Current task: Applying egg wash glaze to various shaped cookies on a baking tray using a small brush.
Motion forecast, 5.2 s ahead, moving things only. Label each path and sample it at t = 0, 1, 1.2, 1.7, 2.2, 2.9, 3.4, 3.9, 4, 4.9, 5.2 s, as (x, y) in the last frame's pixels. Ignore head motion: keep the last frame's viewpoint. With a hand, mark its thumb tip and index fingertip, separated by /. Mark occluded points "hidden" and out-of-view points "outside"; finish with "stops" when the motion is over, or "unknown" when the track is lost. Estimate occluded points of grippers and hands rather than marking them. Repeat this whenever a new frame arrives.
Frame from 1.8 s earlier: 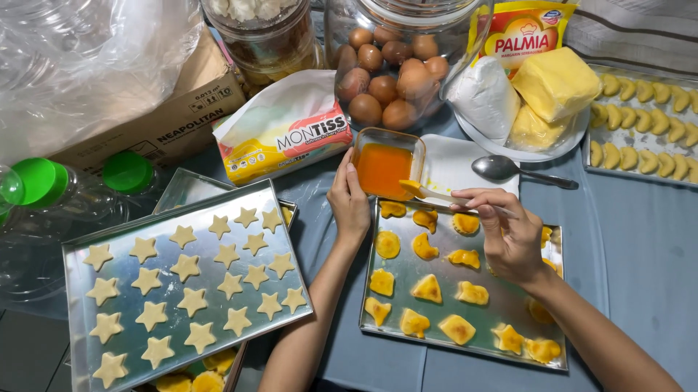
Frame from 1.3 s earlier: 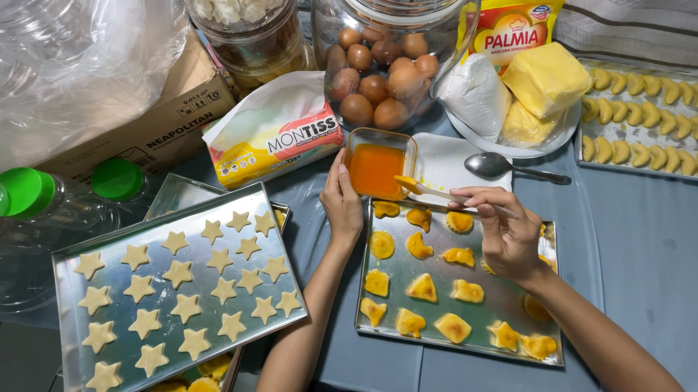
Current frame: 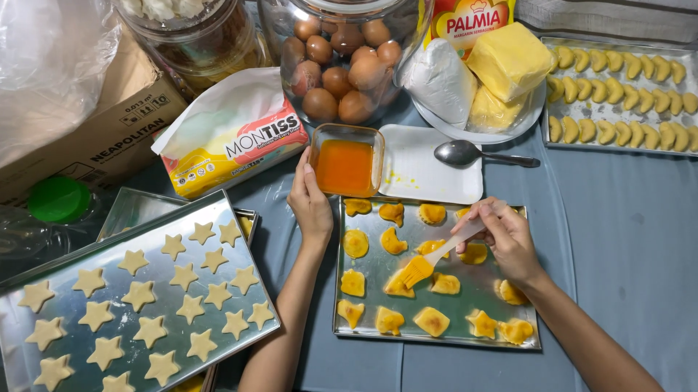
pastry brush with yellow bristles and translucent handle: (446, 248) (448, 249) (449, 252) (448, 255) (440, 252) (439, 259) (434, 257) (438, 259) (443, 257) (446, 252) (438, 257)
right hand: (487, 207)/(471, 220) (492, 206)/(476, 220) (485, 208)/(471, 224) (482, 211)/(467, 227) (482, 212)/(464, 226) (476, 220)/(458, 233) (476, 222)/(459, 234) (479, 223)/(460, 237) (483, 220)/(465, 234) (486, 214)/(467, 228) (476, 224)/(457, 235)

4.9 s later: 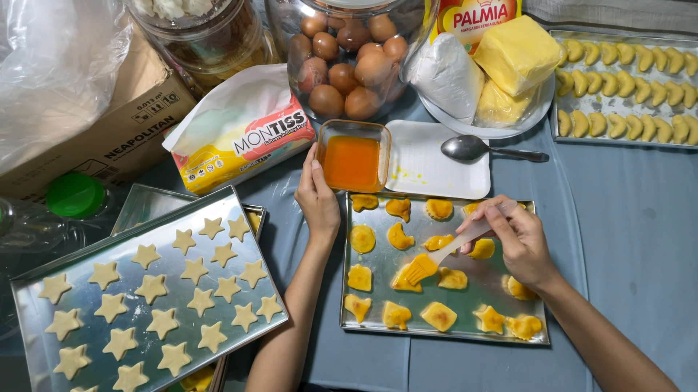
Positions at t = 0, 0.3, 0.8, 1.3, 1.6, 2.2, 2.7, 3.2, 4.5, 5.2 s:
pastry brush with yellow bristles and translucent handle: (453, 246) (444, 251) (447, 247) (451, 248) (453, 241) (454, 253) (455, 247) (443, 182) (460, 199) (463, 252)
right hand: (493, 207)/(474, 222) (483, 218)/(463, 229) (488, 209)/(469, 222) (488, 210)/(468, 223) (492, 208)/(471, 219) (488, 216)/(470, 228) (493, 209)/(473, 221) (497, 169)/(477, 174) (525, 179)/(502, 186) (509, 223)/(492, 235)

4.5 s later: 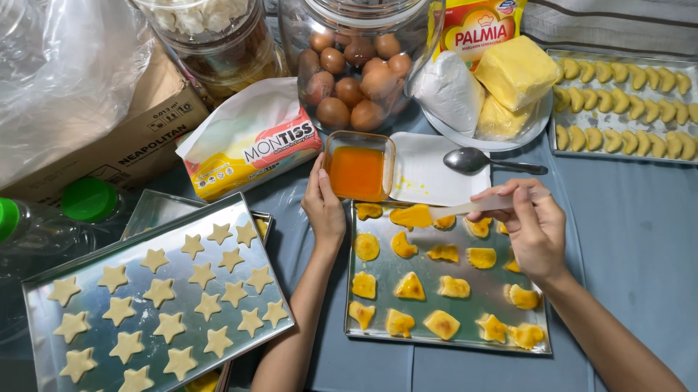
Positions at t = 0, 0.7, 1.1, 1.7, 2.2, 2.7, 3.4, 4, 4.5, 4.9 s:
pastry brush with yellow bristles and translucent handle: (462, 208) (465, 260) (464, 261) (464, 263) (473, 228) (424, 179) (503, 262) (500, 263) (501, 264) (497, 258)
right hand: (526, 189)/(503, 196) (511, 233)/(493, 244) (509, 231)/(492, 243) (509, 230)/(492, 243) (532, 201)/(509, 211) (455, 168)/(439, 173) (560, 219)/(540, 234) (550, 226)/(531, 238) stops

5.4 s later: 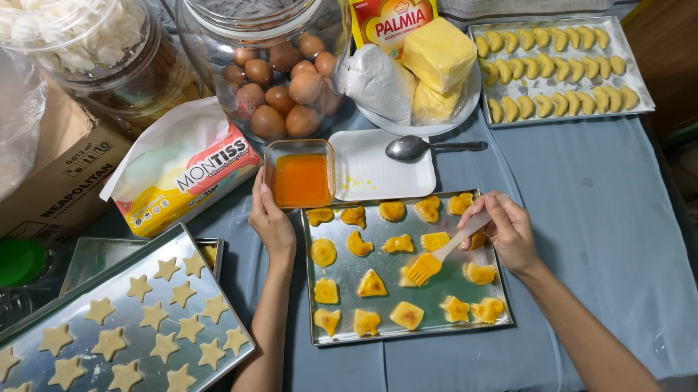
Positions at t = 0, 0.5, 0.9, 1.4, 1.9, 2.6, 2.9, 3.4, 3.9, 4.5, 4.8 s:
right hand: (493, 198)/(478, 214) (498, 196)/(484, 212) (504, 192)/(490, 208) (503, 191)/(490, 206) (504, 191)/(492, 208) (499, 193)/(487, 210) (492, 198)/(479, 217) (495, 199)/(480, 216) (483, 208)/(469, 226) (498, 200)/(483, 217) (496, 199)/(481, 216)

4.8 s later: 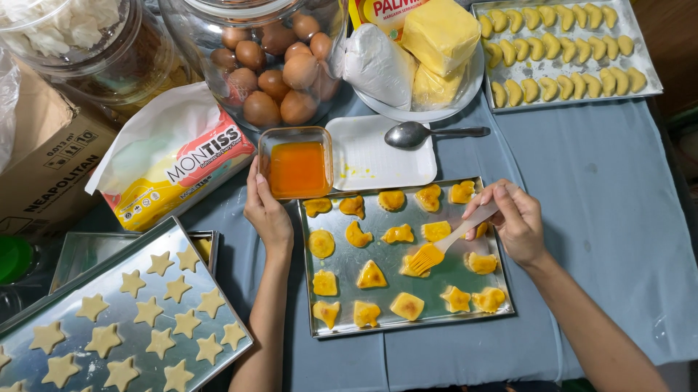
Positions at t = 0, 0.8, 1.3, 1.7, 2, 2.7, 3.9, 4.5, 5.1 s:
pastry brush with yellow bristles and translucent handle: (454, 236) (453, 238) (359, 170) (359, 175) (384, 183) (435, 228) (434, 230) (433, 229) (445, 211)
right hand: (499, 188)/(483, 206) (497, 188)/(483, 206) (393, 155)/(382, 164) (384, 165)/(373, 170) (433, 165)/(415, 175) (446, 181)/(434, 203) (438, 181)/(425, 203) (435, 181)/(424, 205) (456, 164)/(442, 186)

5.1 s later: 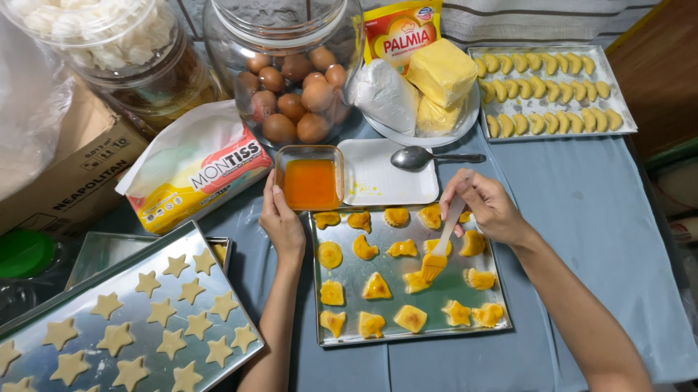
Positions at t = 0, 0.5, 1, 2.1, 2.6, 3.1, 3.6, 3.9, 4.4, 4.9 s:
pastry brush with yellow bristles and translucent handle: (449, 224) (352, 187) (364, 194) (460, 253) (460, 253) (463, 252) (461, 251) (466, 248) (469, 245) (463, 253)
right hand: (460, 181)/(447, 202) (375, 176)/(358, 185) (394, 188)/(377, 196) (504, 209)/(487, 226) (508, 209)/(488, 226) (513, 207)/(494, 224) (509, 206)/(491, 222) (516, 204)/(497, 218) (520, 201)/(501, 216) (511, 207)/(491, 224)

